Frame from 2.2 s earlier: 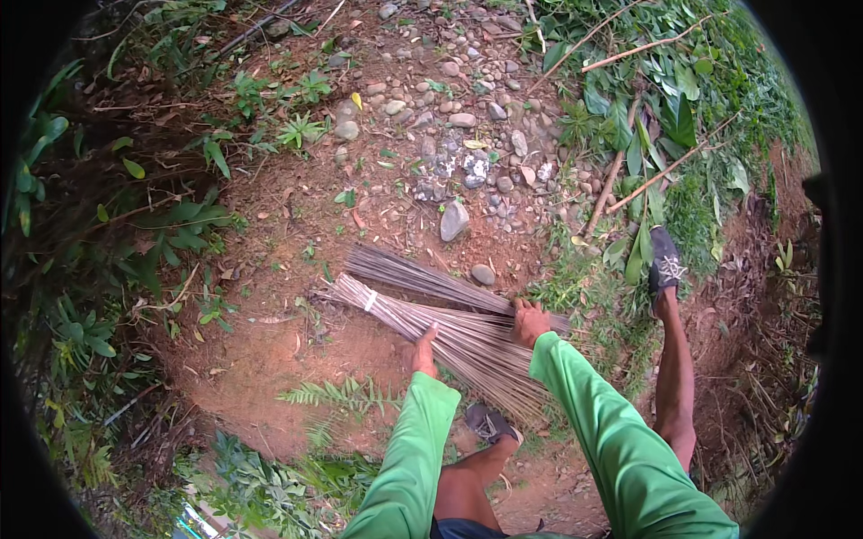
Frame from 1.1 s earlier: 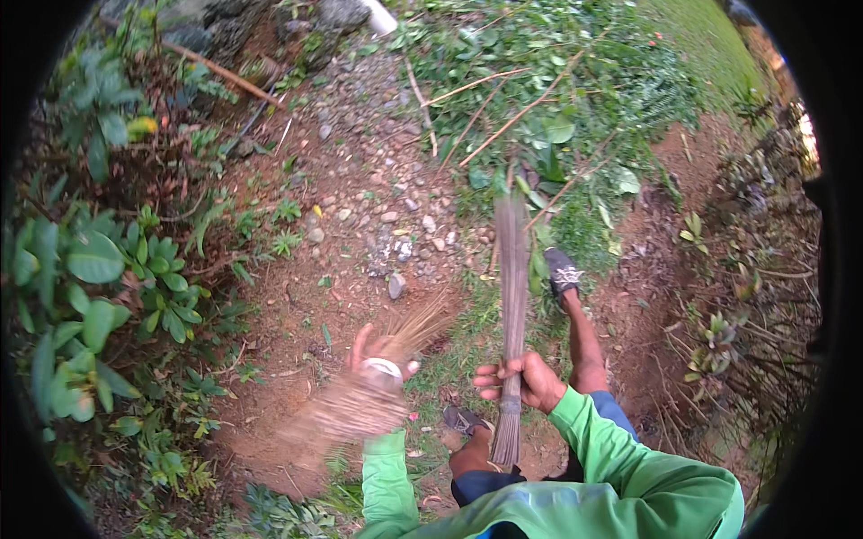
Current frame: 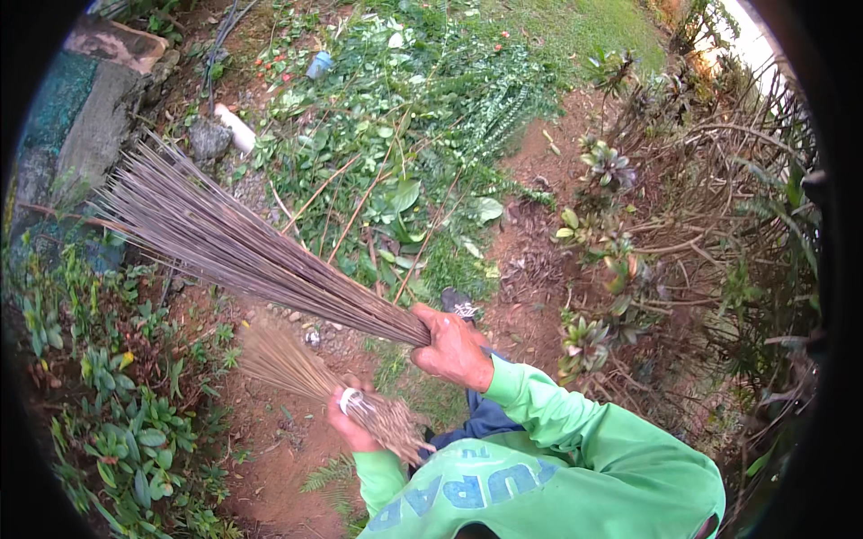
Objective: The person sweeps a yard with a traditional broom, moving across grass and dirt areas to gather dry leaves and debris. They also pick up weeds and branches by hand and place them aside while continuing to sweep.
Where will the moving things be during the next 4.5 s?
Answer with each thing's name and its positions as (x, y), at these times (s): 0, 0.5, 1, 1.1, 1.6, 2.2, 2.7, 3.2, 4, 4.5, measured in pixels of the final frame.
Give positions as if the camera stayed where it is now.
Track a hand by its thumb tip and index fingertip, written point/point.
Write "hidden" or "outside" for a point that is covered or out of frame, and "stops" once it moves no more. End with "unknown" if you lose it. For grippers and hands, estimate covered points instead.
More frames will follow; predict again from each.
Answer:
tan stick broom with white band: (321, 387) (265, 199) (337, 31) (340, 9) outside outside outside outside outside outside
dark thin stick broom: (290, 274) (494, 74) outside outside (599, 67) (597, 52) outside outside outside outside
left hand: (334, 391)/(350, 383) (319, 189)/(327, 185) (393, 27)/(397, 30) (411, 14)/(410, 18) (460, 9)/(467, 14) outside outside outside outside outside
right hand: (423, 345)/(423, 322) (466, 169)/(469, 150) (469, 13)/(473, 5) (473, 18)/(475, 9) (600, 51)/(598, 53) (607, 35)/(606, 37) outside outside outside outside

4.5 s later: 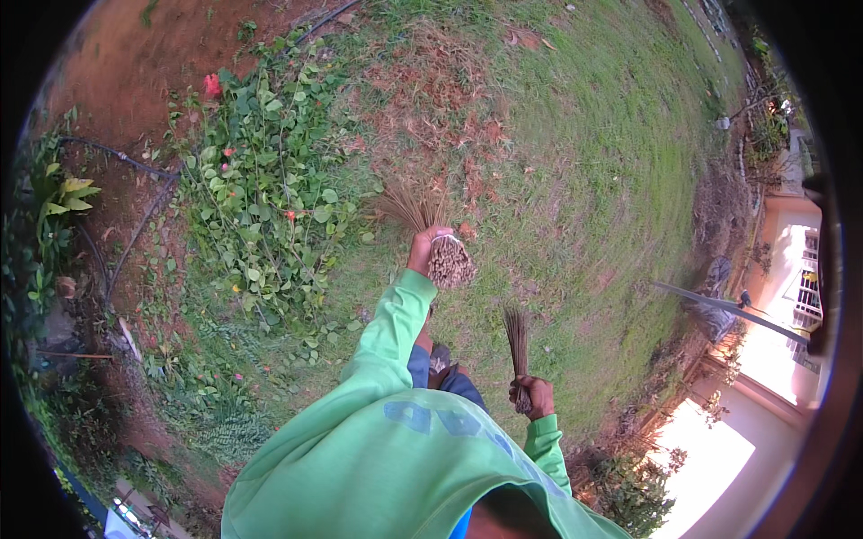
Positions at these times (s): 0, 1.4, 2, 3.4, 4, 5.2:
tan stick broom with white band: (425, 226) (499, 356) (522, 199) (529, 176) (540, 68) (488, 132)
dark thin stick broom: (519, 357) (408, 301) stops
left hand: (444, 228)/(455, 238) (517, 396)/(519, 401) (545, 227)/(556, 234) (570, 219)/(577, 223) (408, 304)/(430, 289) (533, 230)/(521, 217)
right hand: (520, 380)/(517, 379) (508, 322)/(506, 321) (539, 216)/(532, 220) (552, 205)/(537, 212) (536, 86)/(514, 81) (498, 209)/(495, 211)

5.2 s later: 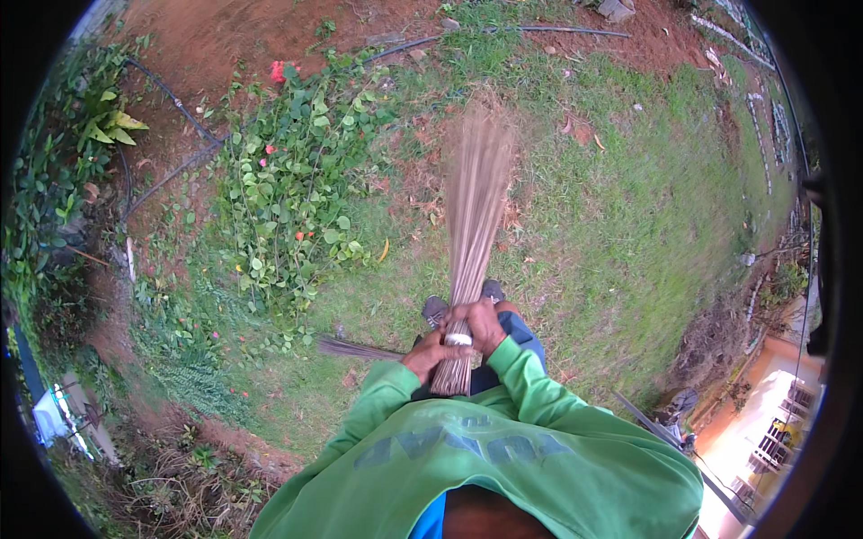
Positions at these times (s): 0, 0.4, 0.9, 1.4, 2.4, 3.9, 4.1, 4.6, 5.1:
tan stick broom with white band: (471, 249) (448, 228) (435, 246) (478, 185) (493, 302) (536, 248) (584, 242) (644, 189) (598, 210)
left hand: (468, 349)/(468, 330) (471, 269)/(472, 268) (465, 319)/(459, 307) (474, 266)/(475, 258) (464, 361)/(471, 346) (538, 315)/(532, 308) (588, 316)/(577, 294) (655, 219)/(651, 222) (643, 269)/(618, 262)
right hand: (452, 318)/(449, 318) (447, 256)/(442, 257) (429, 293)/(425, 297) (442, 255)/(436, 250) (456, 335)/(455, 332) (519, 278)/(512, 283) (561, 278)/(559, 273) (634, 207)/(631, 208) (616, 253)/(610, 252)

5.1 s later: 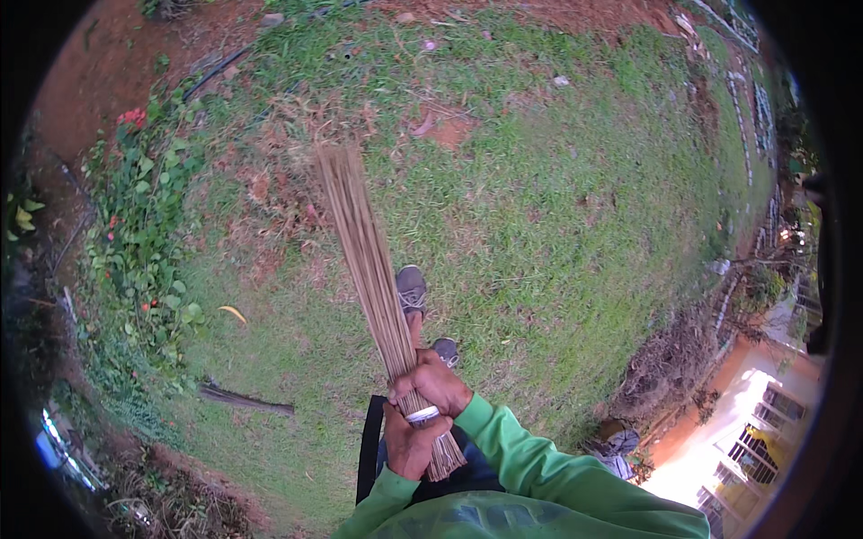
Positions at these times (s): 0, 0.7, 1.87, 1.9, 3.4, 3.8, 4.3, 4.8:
tan stick broom with white band: (382, 307) (323, 261) (332, 226) (331, 234) (680, 127) (706, 84) (730, 91) (736, 80)
left hand: (448, 418)/(414, 392) (370, 355)/(354, 347) (397, 280)/(386, 287) (395, 298)/(380, 305) (701, 194)/(670, 180) (728, 115)/(714, 117) (744, 103)/(734, 105) (754, 95)/(745, 92)
right hand: (396, 389)/(394, 381) (330, 330)/(332, 332) (353, 270)/(353, 278) (349, 287)/(350, 297) (675, 147)/(668, 146) (700, 89)/(693, 90) (722, 87)/(719, 86) (727, 83)/(723, 83)

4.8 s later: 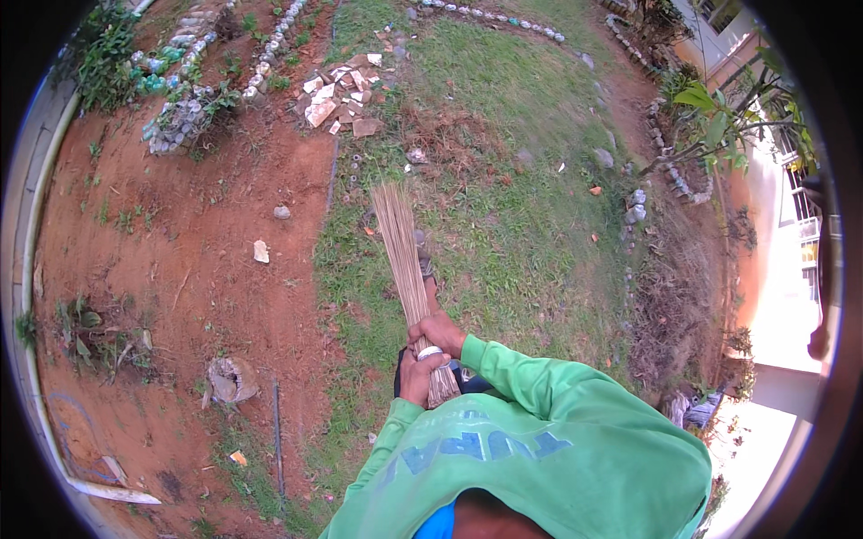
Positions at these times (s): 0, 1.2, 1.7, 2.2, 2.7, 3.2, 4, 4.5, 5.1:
tan stick broom with white band: (413, 291) (467, 103) (493, 250) (458, 517) outside outside outside stops
left hand: (442, 356)/(434, 343) (540, 183)/(526, 202) (569, 243)/(552, 266) (526, 425)/(509, 432) (447, 537)/(451, 529) outside outside outside outside
right hand: (414, 332)/(413, 332) (504, 177)/(499, 177) (536, 260)/(538, 264) (496, 451)/(499, 450) (441, 533)/(443, 532) outside (379, 524)/(374, 516) (371, 525)/(359, 521) outside

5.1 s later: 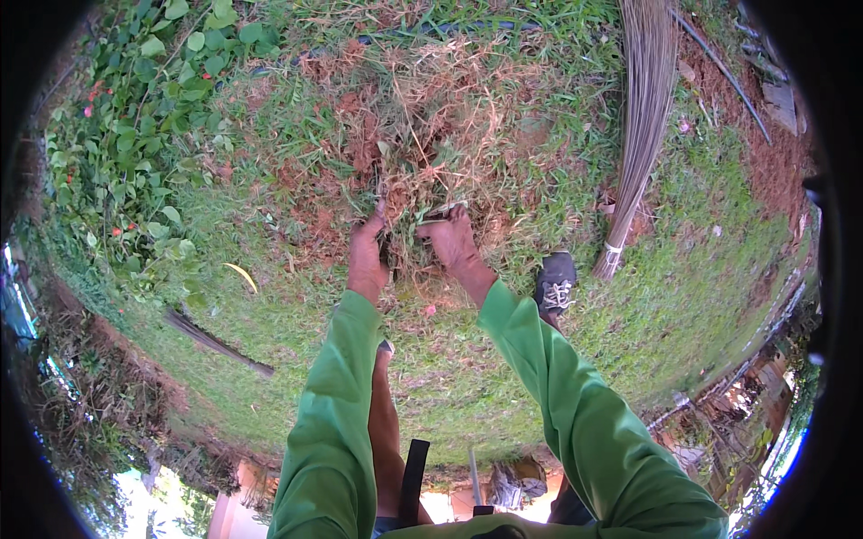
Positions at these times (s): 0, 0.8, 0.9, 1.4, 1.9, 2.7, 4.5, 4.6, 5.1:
clump of dry grass and weeds: (425, 148) (438, 148) (447, 154) (480, 212) (448, 332) (153, 341) (52, 241) stops
left hand: (379, 207)/(382, 204) (402, 60)/(358, 14) (431, 86)/(386, 40) (498, 228)/(456, 181) (448, 421)/(372, 344) (73, 449)/(60, 423) (143, 410)/(147, 398) (147, 410)/(149, 401) (80, 318)/(78, 315)
right hand: (415, 233)/(419, 229) (524, 232)/(546, 210) (520, 238)/(537, 216) (509, 233)/(479, 219) (500, 356)/(456, 353) (94, 408)/(93, 409) (195, 429)/(206, 428) (210, 461)/(220, 462) (209, 444)/(213, 445)

